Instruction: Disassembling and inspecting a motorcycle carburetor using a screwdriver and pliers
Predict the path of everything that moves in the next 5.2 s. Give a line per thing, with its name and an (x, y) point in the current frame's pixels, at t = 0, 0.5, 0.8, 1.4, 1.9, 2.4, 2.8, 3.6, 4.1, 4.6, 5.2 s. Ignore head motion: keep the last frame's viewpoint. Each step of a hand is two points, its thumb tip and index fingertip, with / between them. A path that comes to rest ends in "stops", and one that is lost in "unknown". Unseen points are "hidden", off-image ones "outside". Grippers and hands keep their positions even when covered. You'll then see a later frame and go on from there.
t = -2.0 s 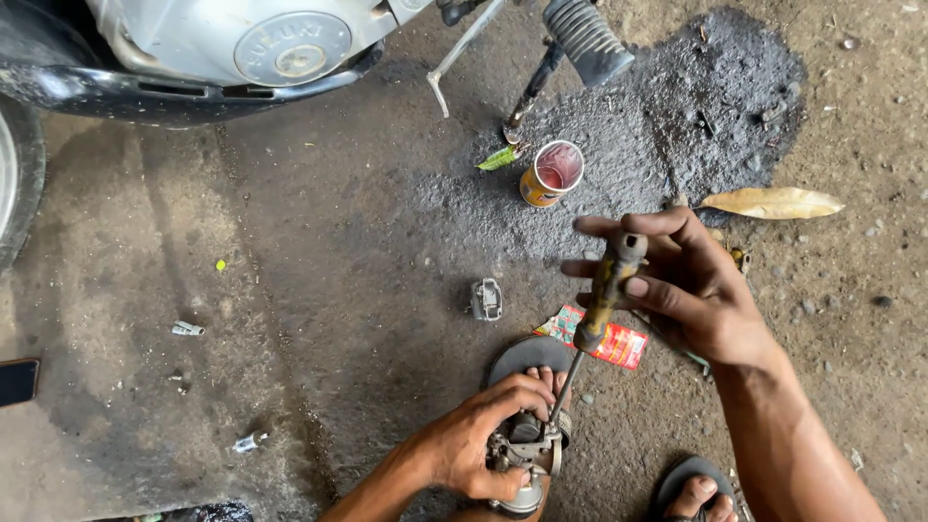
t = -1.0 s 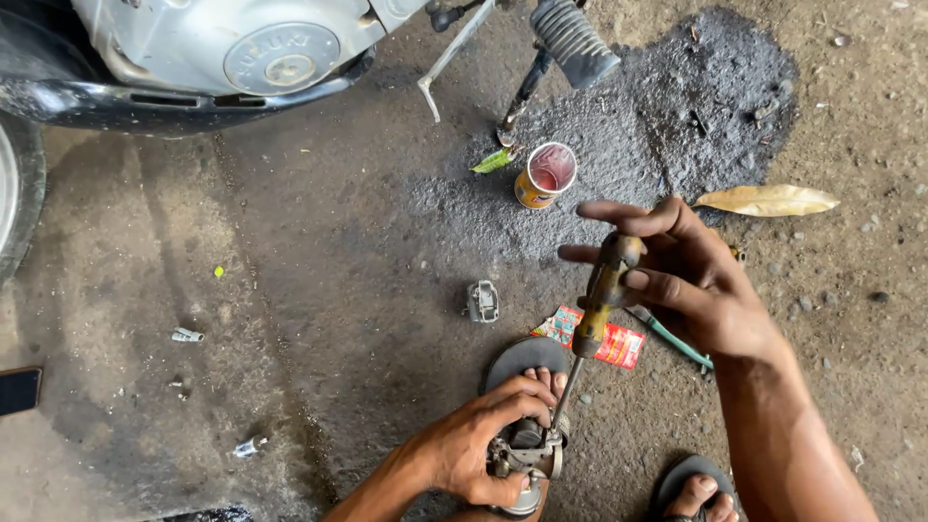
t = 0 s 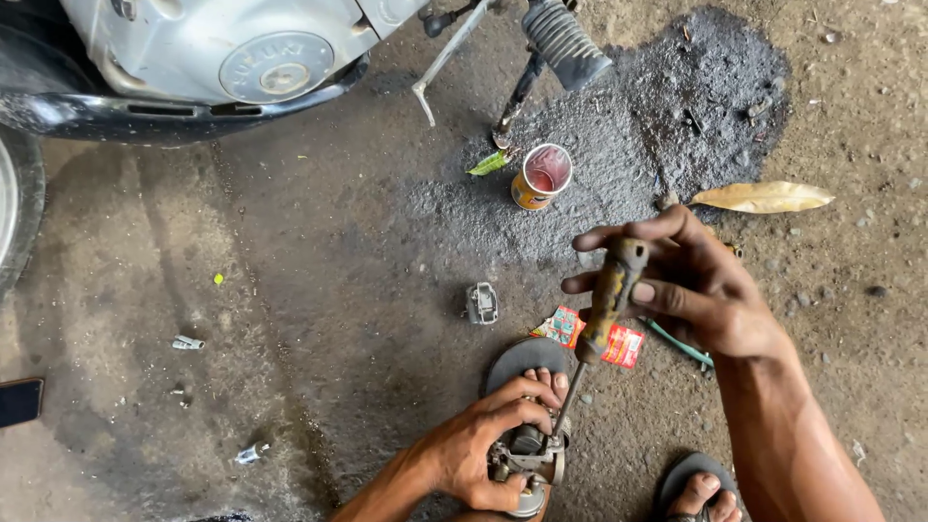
metal carburetor with black cap: (528, 467) (528, 462) (531, 462) (492, 429) outside hidden hidden hidden hidden hidden hidden
large screwdriver with worn brown-yellow handle: (596, 336) (596, 337) (596, 342) (775, 215) (823, 314) stops
left hand: (517, 484)/(545, 436) (514, 481)/(549, 441) (521, 485)/(562, 409) (486, 461)/(499, 362) outside/(905, 186) unknown
right hand: (644, 299)/(634, 242) (600, 302)/(627, 247) (638, 311)/(631, 249) (769, 217)/(741, 189) (629, 323)/(602, 253) outside/(658, 415) unknown

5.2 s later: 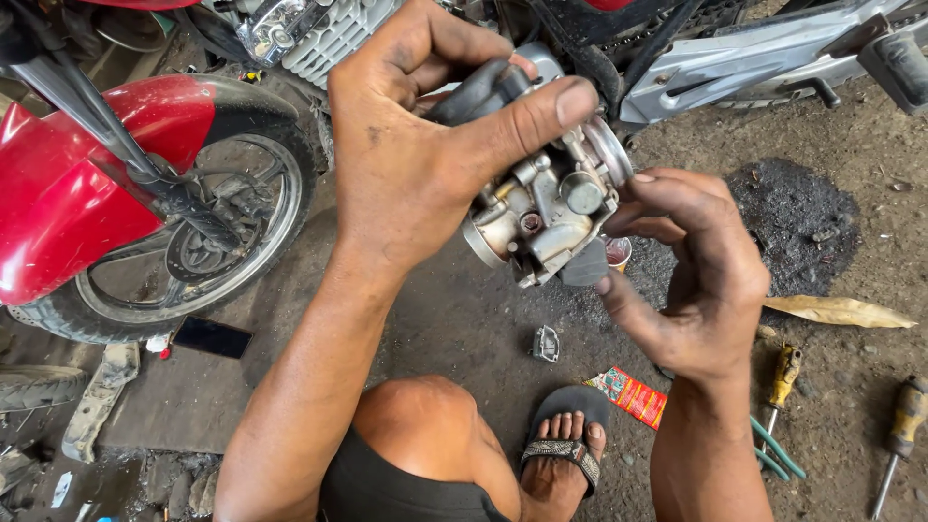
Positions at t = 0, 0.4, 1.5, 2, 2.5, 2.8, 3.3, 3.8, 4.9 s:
metal carburetor with black cap: (539, 174) (542, 178) (538, 175) (545, 171) (570, 169) (615, 162) (610, 250) (519, 384) (539, 408)
left hand: (581, 92)/(504, 67) (568, 80)/(498, 79) (545, 64)/(490, 84) (531, 56)/(511, 85) (525, 45)/(541, 98) (555, 78)/(602, 109) (548, 219)/(560, 204) (521, 397)/(541, 361) (551, 424)/(562, 395)
right hand: (602, 273)/(641, 189) (568, 280)/(620, 208) (577, 275)/(628, 207) (594, 270)/(636, 212) (645, 259)/(673, 193) (708, 235)/(707, 160) (673, 282)/(666, 206) (527, 392)/(540, 373) (813, 425)/(786, 398)

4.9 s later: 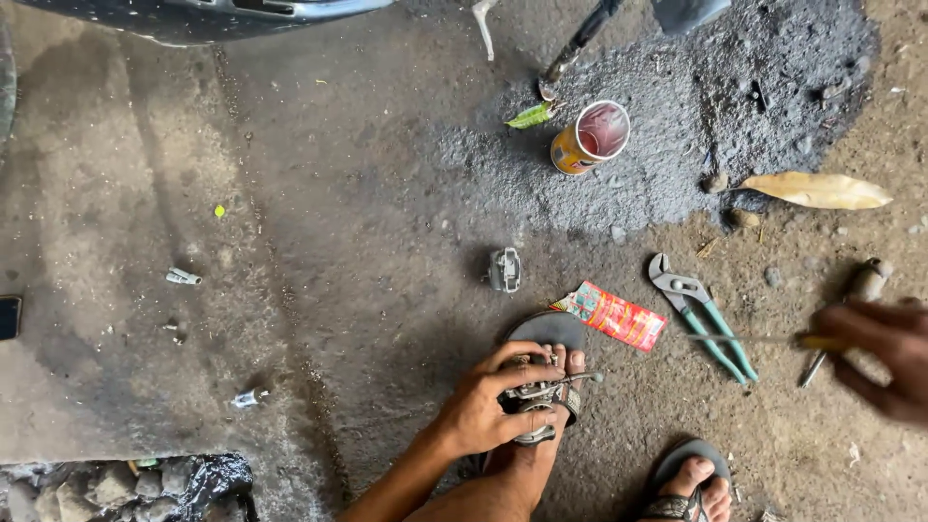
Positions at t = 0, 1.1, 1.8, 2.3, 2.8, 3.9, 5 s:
metal carburetor with black cap: (531, 394) (546, 387) (549, 387) (548, 389) (554, 396) (558, 405) (563, 408)
small yellow-handled screwdriver: (798, 341) (651, 441) (656, 440) (659, 436) (669, 448) (668, 440) (674, 440)
left hand: (550, 415)/(560, 374) (574, 410)/(581, 379) (577, 413)/(583, 381) (575, 414)/(584, 383) (584, 425)/(593, 390) (583, 437)/(593, 404) (588, 444)/(599, 409)
right hand: (823, 354)/(801, 326) (691, 478)/(667, 435) (673, 469)/(654, 438) (679, 466)/(657, 432) (717, 492)/(685, 443) (682, 462)/(663, 447) (673, 447)/(692, 470)

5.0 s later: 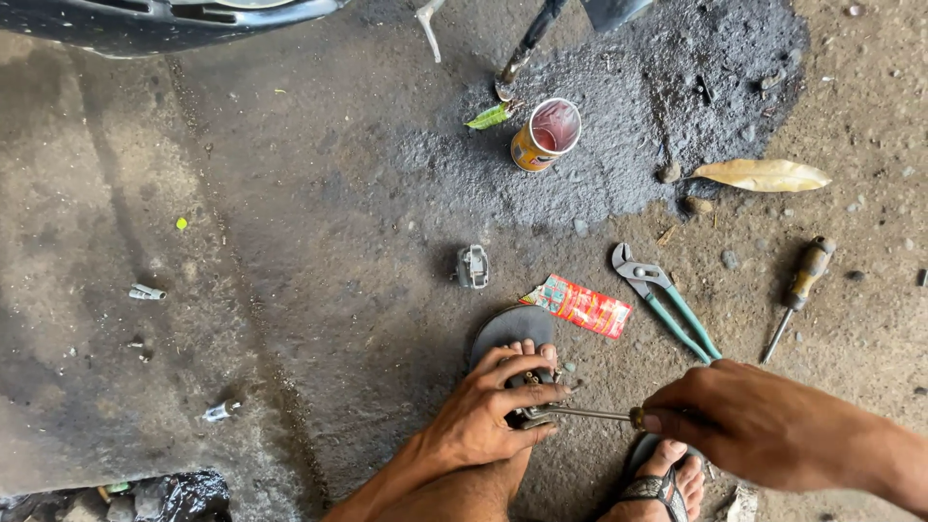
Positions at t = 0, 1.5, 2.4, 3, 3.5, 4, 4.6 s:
metal carburetor with black cap: (531, 396) (507, 357) hidden hidden hidden outside hidden
small yellow-handled screwdriver: (635, 418) (703, 261) (690, 241) stops
left hand: (557, 430)/(565, 394) (531, 388)/(576, 362) unknown
right hand: (633, 424)/(654, 446) (706, 271)/(710, 258) unknown

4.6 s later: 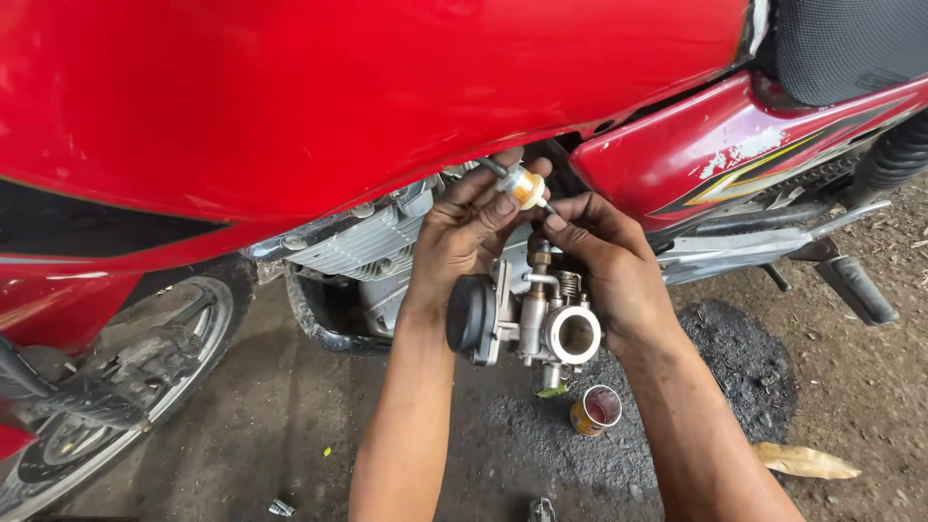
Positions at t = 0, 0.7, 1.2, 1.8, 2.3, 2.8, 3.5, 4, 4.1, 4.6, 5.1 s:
metal carburetor with black cap: (525, 315) (527, 311) (521, 318) (539, 305) (565, 293) (564, 296) (618, 283) (625, 279) (623, 278) (626, 271) (632, 271)
white and orange fuel filter with hose: (523, 187) (523, 190) (520, 191) (531, 209) (531, 209) (531, 209) hidden hidden hidden hidden hidden
left hand: (514, 202)/(517, 161) (520, 202)/(523, 161) (456, 236)/(452, 187) (555, 336)/(502, 245) (595, 307)/(511, 235) (562, 330)/(485, 228) (436, 187)/(446, 195) (433, 182)/(425, 260) (432, 192)/(430, 258) (430, 195)/(426, 263) (424, 203)/(428, 257)
right hand: (549, 221)/(548, 218) (545, 214)/(543, 217) (542, 219)/(542, 213) (629, 206)/(559, 221) (607, 349)/(574, 199) (577, 325)/(562, 222) (631, 263)/(652, 216) (643, 233)/(670, 217) (647, 232)/(668, 219) (656, 231)/(671, 218) (659, 232)/(672, 214)

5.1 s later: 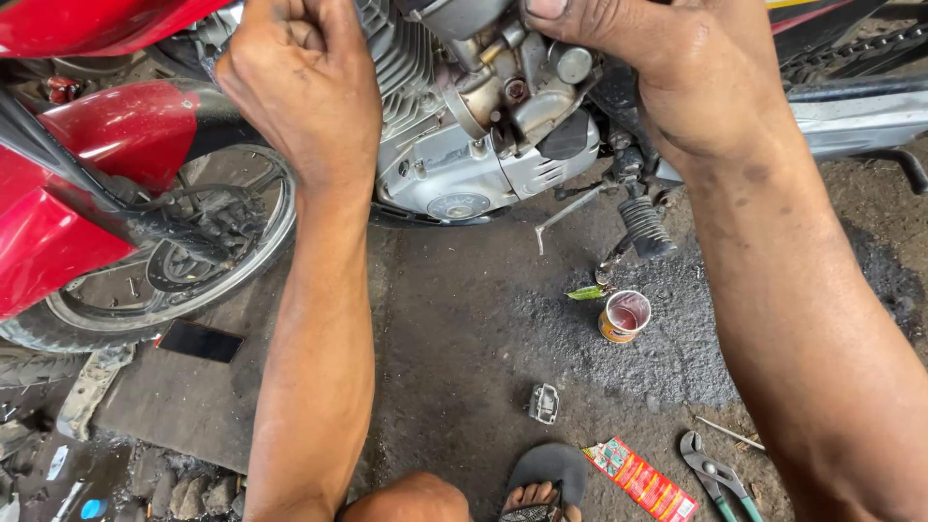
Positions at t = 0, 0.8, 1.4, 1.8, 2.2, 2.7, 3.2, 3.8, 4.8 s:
metal carburetor with black cap: (510, 65) (523, 65) (526, 60) (527, 65) (529, 71) (532, 69) stops
left hand: outside/(318, 61) (309, 10)/(303, 54) outside/(325, 56) (589, 160)/(444, 15) (583, 138)/(467, 27) (586, 125)/(471, 22) (587, 124)/(474, 13) (583, 122)/(476, 12) (587, 132)/(485, 20)
right hand: (537, 5)/outside (562, 2)/outside outside unknown

